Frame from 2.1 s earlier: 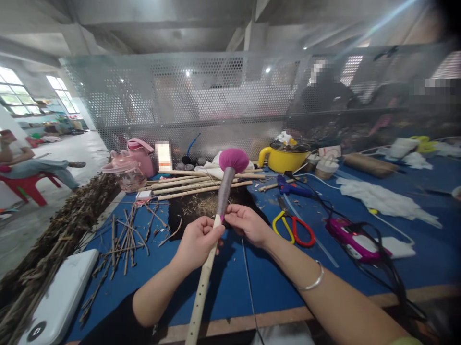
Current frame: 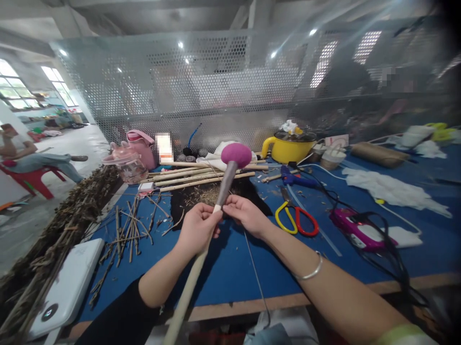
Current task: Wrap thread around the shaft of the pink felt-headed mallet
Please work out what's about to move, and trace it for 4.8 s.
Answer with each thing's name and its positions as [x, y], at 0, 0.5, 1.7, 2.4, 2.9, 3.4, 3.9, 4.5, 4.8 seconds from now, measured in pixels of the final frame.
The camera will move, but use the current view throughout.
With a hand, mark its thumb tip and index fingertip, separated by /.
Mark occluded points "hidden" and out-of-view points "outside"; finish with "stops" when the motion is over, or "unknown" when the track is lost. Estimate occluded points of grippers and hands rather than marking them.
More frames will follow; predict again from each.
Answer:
left hand: [222, 209]/[215, 215] [218, 205]/[216, 212] [222, 216]/[221, 209] [222, 212]/[219, 215] [220, 209]/[219, 214] [218, 209]/[219, 213] [226, 217]/[219, 210] [222, 212]/[214, 208] [224, 212]/[225, 215]

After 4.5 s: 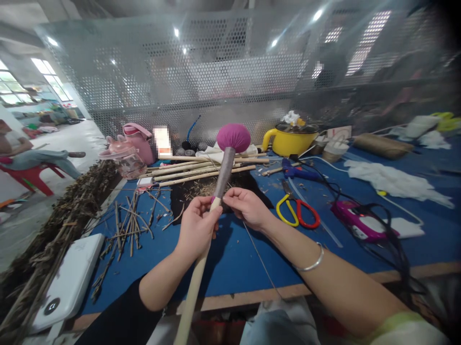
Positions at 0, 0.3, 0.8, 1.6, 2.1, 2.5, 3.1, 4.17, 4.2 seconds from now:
pink felt-headed wooden mallet: [215, 205] [222, 208] [218, 208] [204, 204] [203, 201] [204, 210] [202, 204] [208, 203] [209, 202]
grey thread: [256, 252] [255, 253] [258, 254] [263, 236] [233, 250] [245, 245] [260, 254] [258, 252] [257, 252]
left hand: [223, 205]/[215, 202] [225, 206]/[225, 208] [226, 210]/[220, 213] [204, 190]/[210, 204] [207, 195]/[207, 209] [207, 195]/[210, 209] [206, 195]/[207, 208] [217, 208]/[211, 198] [217, 206]/[211, 197]
right hand: [223, 198]/[227, 201] [225, 198]/[223, 199] [218, 198]/[223, 199] [230, 177]/[229, 180] [207, 209]/[207, 197] [219, 197]/[216, 196] [208, 196]/[213, 199] [213, 192]/[212, 194] [213, 192]/[212, 194]

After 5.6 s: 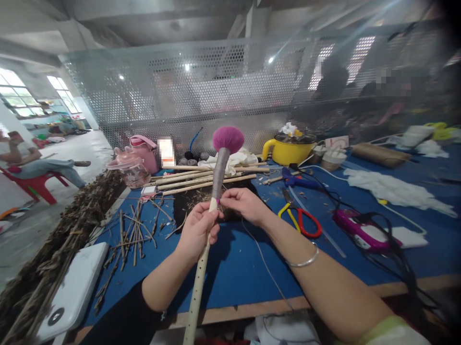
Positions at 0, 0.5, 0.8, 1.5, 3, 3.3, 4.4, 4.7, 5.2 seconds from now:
grey thread: [261, 255] [261, 255] [261, 255] [266, 265] [259, 258] [255, 260] [256, 260] [258, 263] [260, 260]
left hand: [218, 208]/[214, 207] [218, 209]/[213, 207] [218, 209]/[216, 208] [224, 215]/[217, 204] [217, 204]/[215, 206] [216, 205]/[219, 209] [221, 212]/[204, 192] [220, 215]/[213, 210] [221, 213]/[218, 215]
right hand: [221, 201]/[219, 204] [222, 198]/[222, 202] [221, 199]/[218, 199] [215, 203]/[218, 206] [217, 202]/[216, 201] [216, 203]/[212, 203] [217, 206]/[216, 207] [213, 208]/[217, 208] [216, 205]/[217, 207]

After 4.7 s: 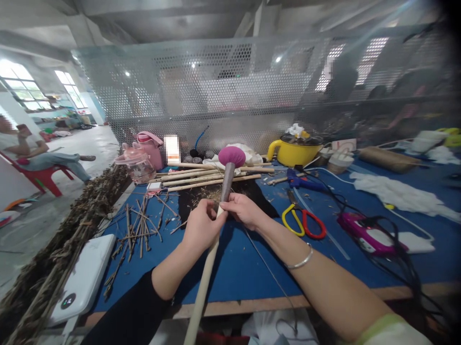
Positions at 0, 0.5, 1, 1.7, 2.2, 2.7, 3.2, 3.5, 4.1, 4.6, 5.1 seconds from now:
pink felt-headed wooden mallet: [220, 211] [219, 209] [219, 212] [217, 217] [221, 214] [221, 212] [226, 212] [228, 213] [230, 212] [226, 210] [223, 209]
grey thread: [263, 260] [265, 257] [261, 257] [253, 254] [256, 252] [261, 251] [265, 253] [270, 257] [265, 251] [268, 257] [266, 255]
left hand: [225, 213]/[218, 208] [228, 210]/[224, 212] [222, 210]/[225, 213] [220, 209]/[221, 217] [228, 212]/[221, 216] [225, 210]/[221, 215] [230, 212]/[225, 205] [233, 216]/[228, 211] [232, 212]/[235, 220] [233, 213]/[228, 213] [230, 208]/[227, 212]
right hand: [219, 205]/[223, 206] [222, 203]/[223, 205] [222, 207]/[220, 207] [227, 210]/[226, 215] [230, 210]/[231, 216] [230, 210]/[230, 215] [232, 206]/[229, 208] [231, 204]/[229, 206] [233, 206]/[232, 205] [229, 205]/[228, 204] [234, 201]/[237, 208]

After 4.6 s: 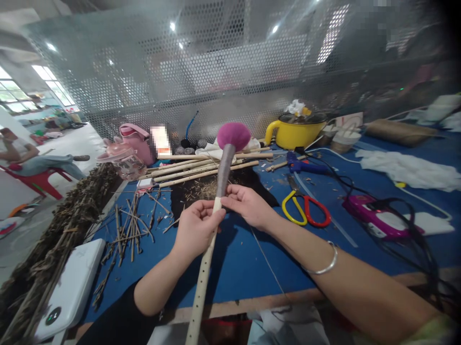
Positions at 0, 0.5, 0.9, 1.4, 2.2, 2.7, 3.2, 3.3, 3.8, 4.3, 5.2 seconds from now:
left hand: [224, 209]/[219, 208] [220, 204]/[218, 207] [220, 206]/[226, 210] [223, 213]/[222, 202] [219, 207]/[224, 212] [226, 214]/[220, 208] [220, 207]/[215, 204] [220, 207]/[216, 204] [223, 212]/[219, 205] [224, 217]/[220, 206] [221, 210]/[225, 217]
right hand: [220, 200]/[220, 199] [224, 195]/[229, 202] [222, 200]/[221, 200] [220, 198]/[222, 197] [224, 195]/[222, 194] [217, 201]/[219, 203] [221, 200]/[224, 204] [221, 200]/[225, 204] [221, 202]/[222, 204] [224, 205]/[221, 204] [219, 204]/[223, 207]

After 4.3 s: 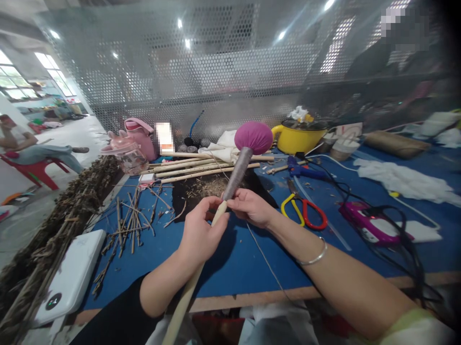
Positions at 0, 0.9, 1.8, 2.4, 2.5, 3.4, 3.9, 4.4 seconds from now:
left hand: [227, 214]/[223, 203] [225, 207]/[227, 214] [226, 204]/[223, 204] [229, 215]/[221, 201] [226, 213]/[220, 202] [228, 209]/[220, 203] [228, 213]/[223, 208] [226, 205]/[227, 210]

